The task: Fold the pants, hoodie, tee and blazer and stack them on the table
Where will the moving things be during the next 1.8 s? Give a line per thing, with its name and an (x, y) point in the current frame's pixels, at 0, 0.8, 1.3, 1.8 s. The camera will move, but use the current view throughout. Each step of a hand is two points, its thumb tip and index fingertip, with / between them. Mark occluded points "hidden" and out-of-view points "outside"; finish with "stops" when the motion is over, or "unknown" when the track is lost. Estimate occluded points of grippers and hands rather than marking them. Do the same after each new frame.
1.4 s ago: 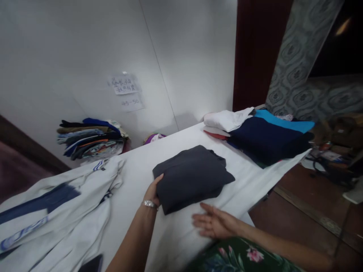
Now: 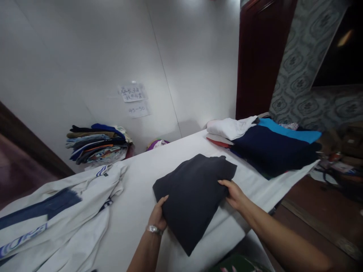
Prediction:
folded dark gray garment: (193, 196) (277, 103) (279, 117) (281, 128)
left hand: (171, 197)/(173, 196) (237, 109)/(238, 112) (235, 160)/(234, 161) (215, 181)/(219, 180)
right hand: (217, 181)/(216, 177) (305, 104)/(293, 106) unknown

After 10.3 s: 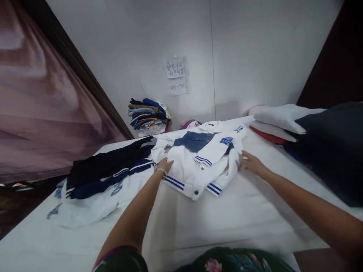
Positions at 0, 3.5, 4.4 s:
white jacket with blue denim panel: (199, 159) (219, 183) (216, 180)
left hand: (173, 161)/(170, 158) (179, 154)/(176, 154) (210, 160)/(204, 154)
right hand: (239, 159)/(240, 151) (271, 161)/(271, 166) (268, 160)/(270, 168)

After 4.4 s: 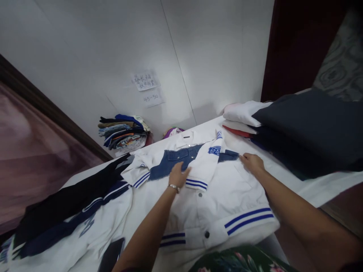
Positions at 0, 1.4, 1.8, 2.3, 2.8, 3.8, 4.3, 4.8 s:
left hand: (188, 168)/(183, 163) (244, 190)/(240, 181) (272, 236)/(267, 211) (267, 222)/(257, 210) (265, 221)/(263, 218) (148, 197)/(147, 200) (147, 192)/(146, 200) unknown
right hand: (240, 156)/(243, 162) (254, 122)/(253, 120) (250, 131)/(244, 128) (241, 159)/(237, 157) (242, 156)/(241, 155) (225, 166)/(225, 158) (223, 166)/(224, 158) (208, 178)/(207, 168)

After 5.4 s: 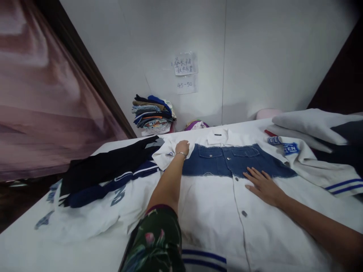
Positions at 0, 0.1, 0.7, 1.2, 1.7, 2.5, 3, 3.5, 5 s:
left hand: (188, 144)/(188, 144) (190, 144)/(189, 143) (180, 144)/(179, 145) (198, 147)/(194, 143) (205, 163)/(202, 155) (181, 218)/(176, 206) (178, 227)/(169, 216) (178, 225)/(169, 214) (197, 176)/(187, 169)
right hand: (246, 187)/(243, 174) (246, 187)/(242, 174) (246, 186)/(241, 173) (246, 185)/(242, 173) (245, 184)/(241, 172) (304, 205)/(300, 192) unknown

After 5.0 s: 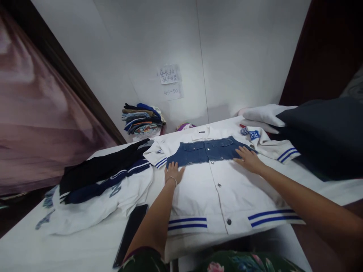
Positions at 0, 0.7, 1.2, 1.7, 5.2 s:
white jacket with blue denim panel: (216, 174) (216, 174) (215, 174) (215, 173) (205, 174)
left hand: (184, 167)/(176, 163) (183, 167)/(175, 162) (183, 166)/(175, 162) (183, 167)/(175, 162) (212, 98)/(215, 93)
right hand: (235, 159)/(236, 151) (279, 150)/(280, 140) (281, 154)/(288, 153) (288, 133)/(292, 133) (243, 203)/(236, 200)

